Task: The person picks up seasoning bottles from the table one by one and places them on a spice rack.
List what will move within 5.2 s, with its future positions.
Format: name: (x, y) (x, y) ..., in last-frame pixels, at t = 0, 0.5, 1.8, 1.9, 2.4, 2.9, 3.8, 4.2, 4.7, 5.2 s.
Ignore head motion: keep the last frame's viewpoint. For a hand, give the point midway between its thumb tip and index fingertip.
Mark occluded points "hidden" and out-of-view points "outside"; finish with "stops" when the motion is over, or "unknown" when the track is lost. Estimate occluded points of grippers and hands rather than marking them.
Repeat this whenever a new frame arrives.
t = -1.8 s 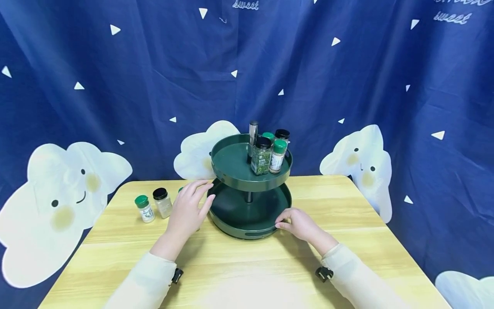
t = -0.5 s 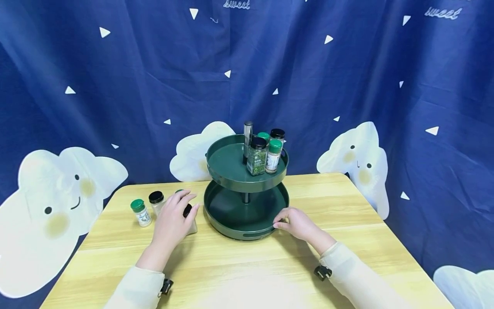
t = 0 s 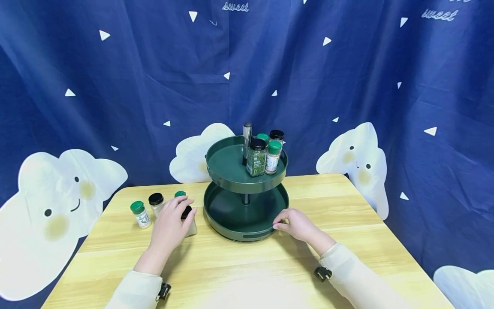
black-capped jar of pinkish-beige seasoning: (190, 221) (190, 221) (190, 221) (190, 221) (189, 221) (190, 223) (192, 225) (192, 226) (196, 224) (200, 222)
left hand: (192, 206) (190, 210) (191, 212) (191, 212) (191, 212) (191, 213) (194, 215) (195, 215) (199, 213) (203, 211)

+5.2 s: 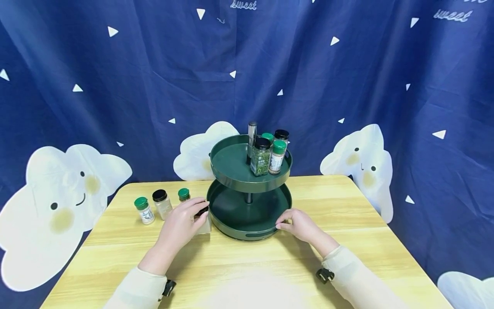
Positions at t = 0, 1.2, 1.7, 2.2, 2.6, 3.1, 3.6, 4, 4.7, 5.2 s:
black-capped jar of pinkish-beige seasoning: (203, 220) (225, 216) (234, 214) (243, 215) (249, 218) (255, 220) stops
left hand: (206, 209) (229, 205) (238, 204) (248, 205) (254, 209) (260, 211) (263, 212) stops

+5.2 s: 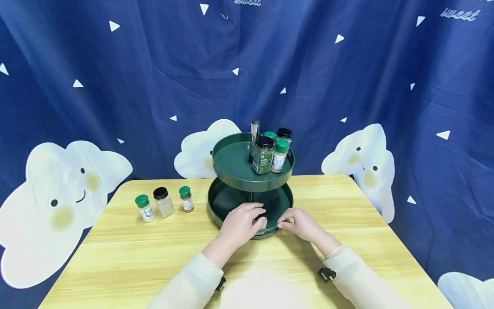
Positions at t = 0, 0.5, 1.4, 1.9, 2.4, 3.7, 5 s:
left hand: (264, 215) (253, 212) (210, 197) (200, 194) (188, 192) (171, 186) (165, 188)

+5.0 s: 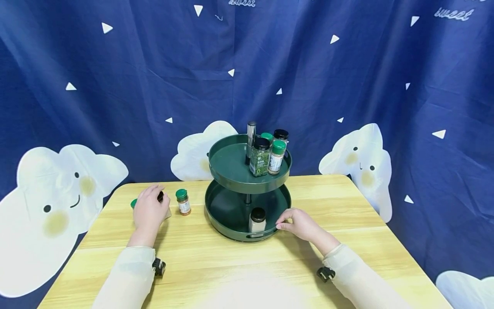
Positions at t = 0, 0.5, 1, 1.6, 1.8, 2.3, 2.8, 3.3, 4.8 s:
black-capped jar of pale beige seasoning: (163, 204) (163, 205) (164, 207) (165, 210) (165, 210) (166, 212) (166, 214) (168, 217) (177, 221)
left hand: (161, 191) (161, 193) (162, 195) (163, 198) (163, 198) (164, 200) (165, 202) (166, 204) (176, 206)

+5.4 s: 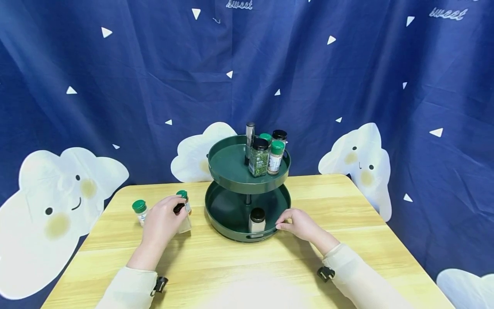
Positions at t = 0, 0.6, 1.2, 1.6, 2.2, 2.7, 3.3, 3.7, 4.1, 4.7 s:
black-capped jar of pale beige seasoning: (182, 218) (188, 216) (196, 214) (204, 212) (216, 215) (227, 214) (231, 215) (233, 215) (236, 217) (240, 220)
left hand: (182, 204) (187, 202) (196, 199) (204, 198) (216, 201) (227, 202) (232, 203) (235, 204) (238, 207) (243, 212)

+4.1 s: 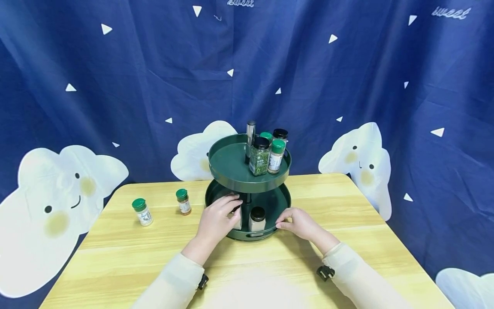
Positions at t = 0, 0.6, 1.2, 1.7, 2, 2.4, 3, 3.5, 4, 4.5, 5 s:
left hand: (239, 206) (243, 211) (246, 215) (248, 217) (248, 218) (247, 218) (244, 219) (242, 219) (236, 216) (227, 212) (220, 208)

